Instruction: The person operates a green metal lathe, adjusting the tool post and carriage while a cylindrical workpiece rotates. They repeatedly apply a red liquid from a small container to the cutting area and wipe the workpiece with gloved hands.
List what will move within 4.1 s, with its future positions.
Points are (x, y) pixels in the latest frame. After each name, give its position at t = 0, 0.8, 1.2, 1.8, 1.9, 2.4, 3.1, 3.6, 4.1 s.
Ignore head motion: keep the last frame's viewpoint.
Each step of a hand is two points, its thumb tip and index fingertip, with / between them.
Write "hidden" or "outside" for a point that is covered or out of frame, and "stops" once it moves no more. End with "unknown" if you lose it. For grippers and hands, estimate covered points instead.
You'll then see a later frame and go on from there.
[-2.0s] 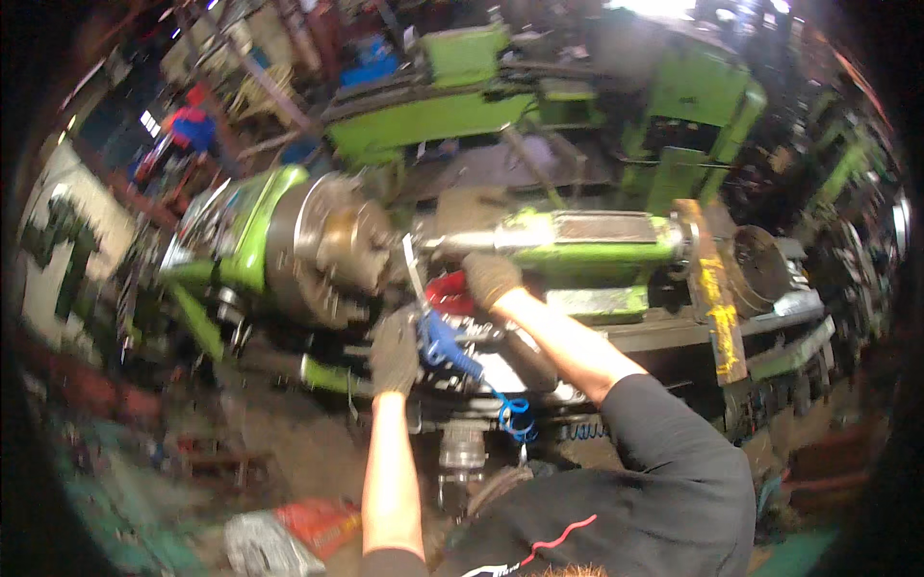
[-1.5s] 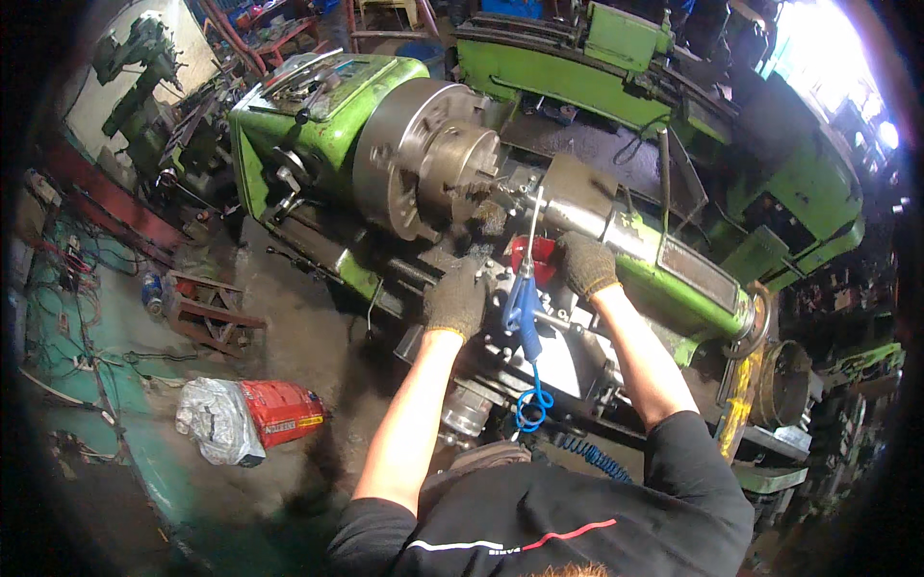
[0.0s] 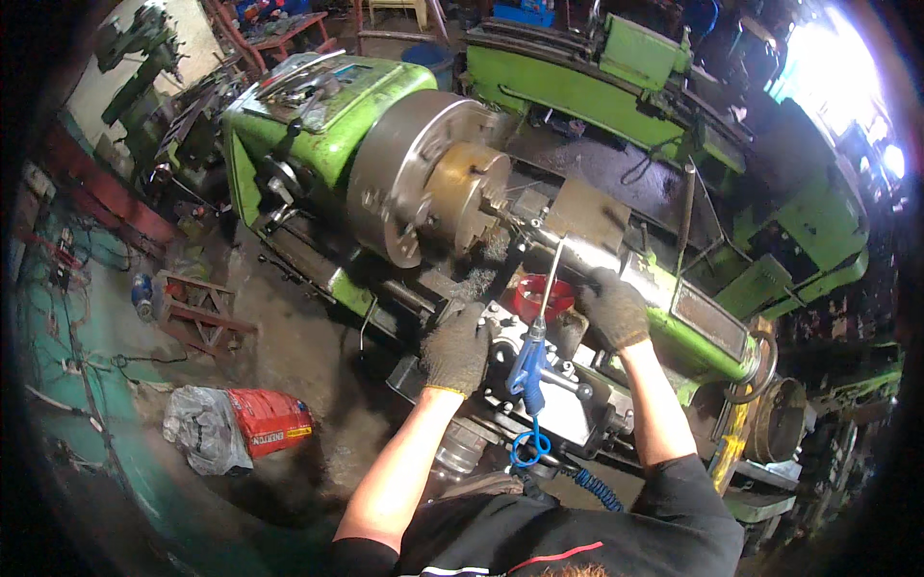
small red-handled brush: hidden hidden (522, 193) (523, 183) (522, 182) hidden hidden (511, 216) (503, 217)
left hand: (483, 326)/(476, 307) (497, 316)/(486, 310) (496, 315)/(486, 308) (497, 319)/(487, 310) (497, 320)/(487, 310) (498, 315)/(487, 311) (463, 317)/(462, 300) (379, 356)/(364, 360) (368, 333)/(377, 340)
right hand: (588, 289)/(590, 281) (539, 206)/(542, 198) (531, 214)/(542, 208) (534, 200)/(538, 199) (530, 192)/(534, 191) (536, 213)/(543, 204) (517, 229)/(527, 215) (523, 247)/(524, 231) (505, 247)/(526, 235)

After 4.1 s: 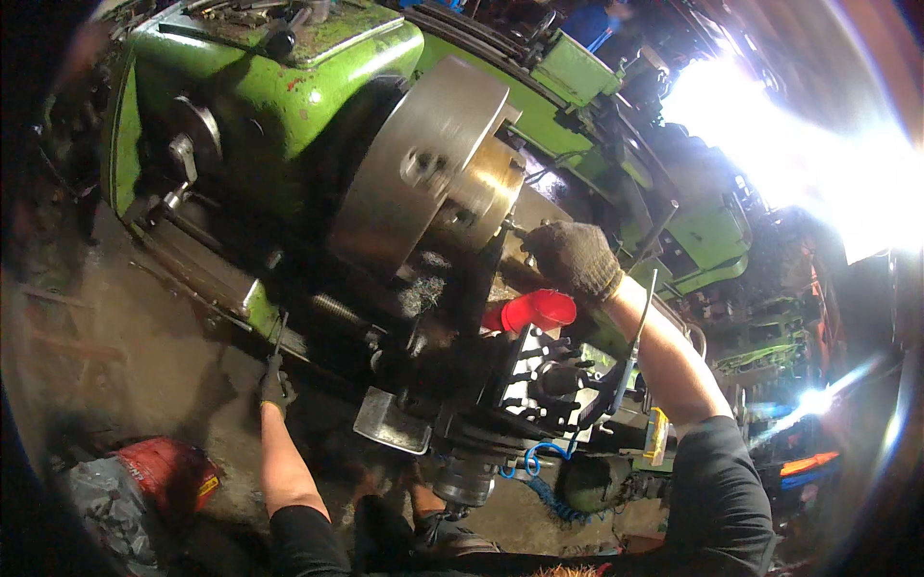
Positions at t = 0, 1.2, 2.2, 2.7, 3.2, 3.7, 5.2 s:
small red-handled brush: (517, 231) (519, 237) (526, 221) (517, 212) (569, 208) (632, 315) (583, 330)
bent metal lathe control lever with black knob: (279, 338) (272, 320) (271, 320) (269, 319) (278, 355) (290, 353) (290, 353)
left hand: (276, 356)/(285, 364) (245, 306)/(267, 301) (246, 311)/(258, 302) (254, 311)/(258, 310) (297, 403)/(277, 383) (504, 310)/(500, 291) (529, 309)/(517, 305)
right hand: (522, 265)/(539, 252) (517, 274)/(531, 259) (537, 214)/(530, 213) (525, 206)/(526, 209) (599, 196)/(587, 199) (641, 327)/(641, 312) (598, 330)/(598, 321)

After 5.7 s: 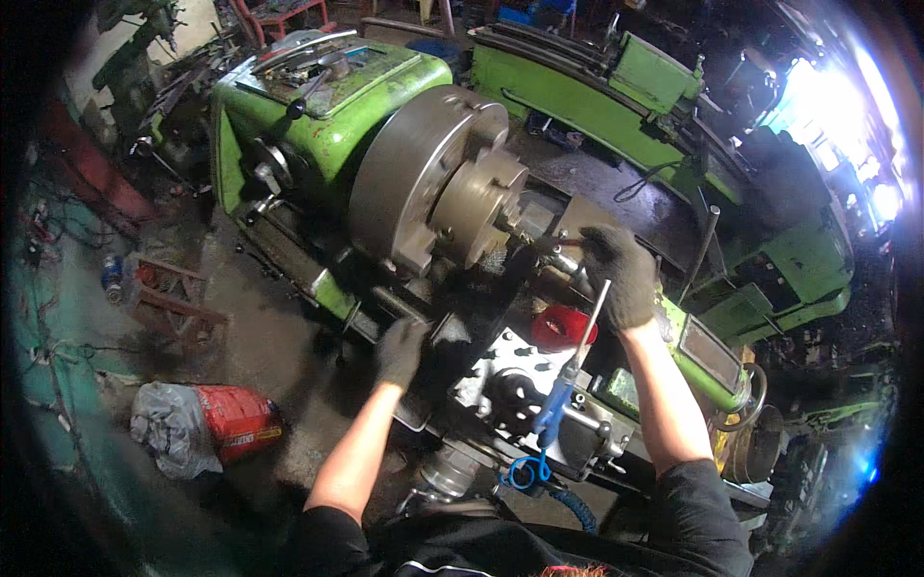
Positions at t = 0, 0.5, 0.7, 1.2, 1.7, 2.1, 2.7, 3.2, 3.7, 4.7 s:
small red-handled brush: (567, 242) (552, 231) (575, 221) (549, 224) (552, 225) (554, 238) (541, 245) (543, 237) (636, 297) hidden
bent metal lathe control lever with black knob: (345, 329) (347, 332) (338, 305) (335, 304) (334, 305) (333, 305) (335, 305) (337, 303) (336, 306) (333, 321)
left hand: (423, 323)/(421, 321) (354, 345)/(353, 353) (325, 297)/(335, 311) (316, 293)/(332, 299) (318, 294)/(329, 290) (322, 298)/(328, 288) (319, 292)/(328, 289) (321, 293)/(333, 286) (317, 304)/(328, 298) (490, 366)/(501, 328)
right hand: (587, 254)/(589, 232) (576, 230)/(573, 218) (594, 214)/(589, 208) (564, 209)/(557, 211) (574, 214)/(575, 214) (565, 244)/(580, 231) (564, 258)/(570, 247) (556, 251)/(567, 243) (668, 297)/(674, 286) (755, 394)/(744, 395)

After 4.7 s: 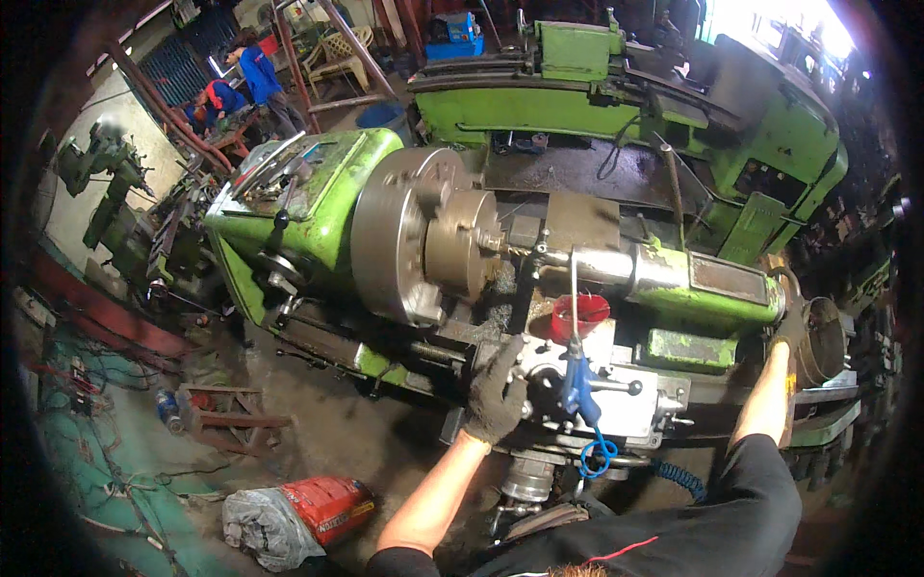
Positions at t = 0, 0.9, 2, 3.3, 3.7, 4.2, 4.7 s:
left hand: (521, 375)/(517, 338) (505, 393)/(471, 360) (592, 496)/(581, 474) (403, 495)/(395, 481) (425, 568)/(423, 567) (428, 541)/(430, 534) (445, 561)/(447, 558)
right hand: (798, 289)/(790, 295) (747, 327)/(756, 329) (628, 274)/(640, 274) (609, 312)/(613, 308) (619, 316)/(626, 308) (608, 312)/(611, 310) (596, 322)/(600, 317)

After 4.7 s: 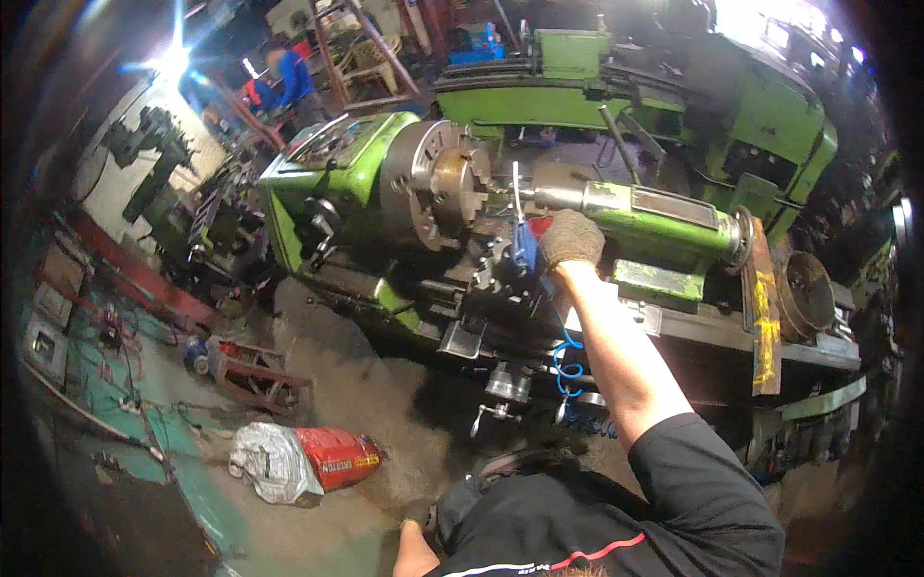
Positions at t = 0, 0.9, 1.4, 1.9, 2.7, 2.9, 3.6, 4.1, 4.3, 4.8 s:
left hand: (429, 494)/(431, 494) (410, 472)/(408, 472) (420, 482)/(418, 483) (413, 469)/(416, 477) (418, 477)/(413, 478) (418, 478)/(416, 478) (416, 475)/(416, 476) stops

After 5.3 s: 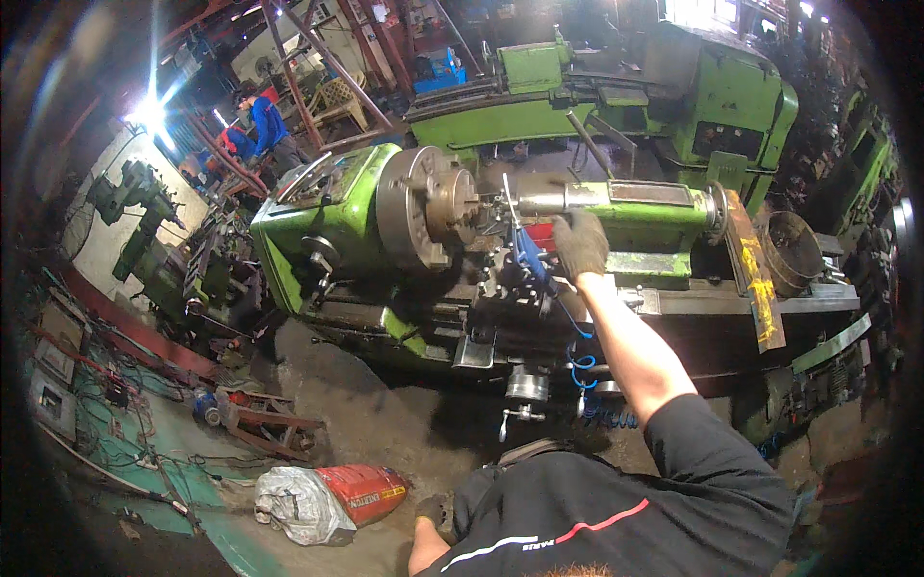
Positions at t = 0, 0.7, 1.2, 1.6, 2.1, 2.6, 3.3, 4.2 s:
left hand: (445, 496)/(449, 501) (444, 482)/(442, 478) (423, 382)/(428, 387) (413, 364)/(416, 368) (402, 347)/(400, 347) (438, 390)/(433, 389) (472, 265)/(471, 258) (527, 243)/(517, 245)
right hand: (556, 223)/(565, 220) (659, 503)/(664, 493) (628, 476)/(633, 481) (596, 534)/(607, 530) (615, 495)/(624, 495) (638, 479)/(647, 478) (580, 237)/(585, 231) (563, 249)/(564, 247)

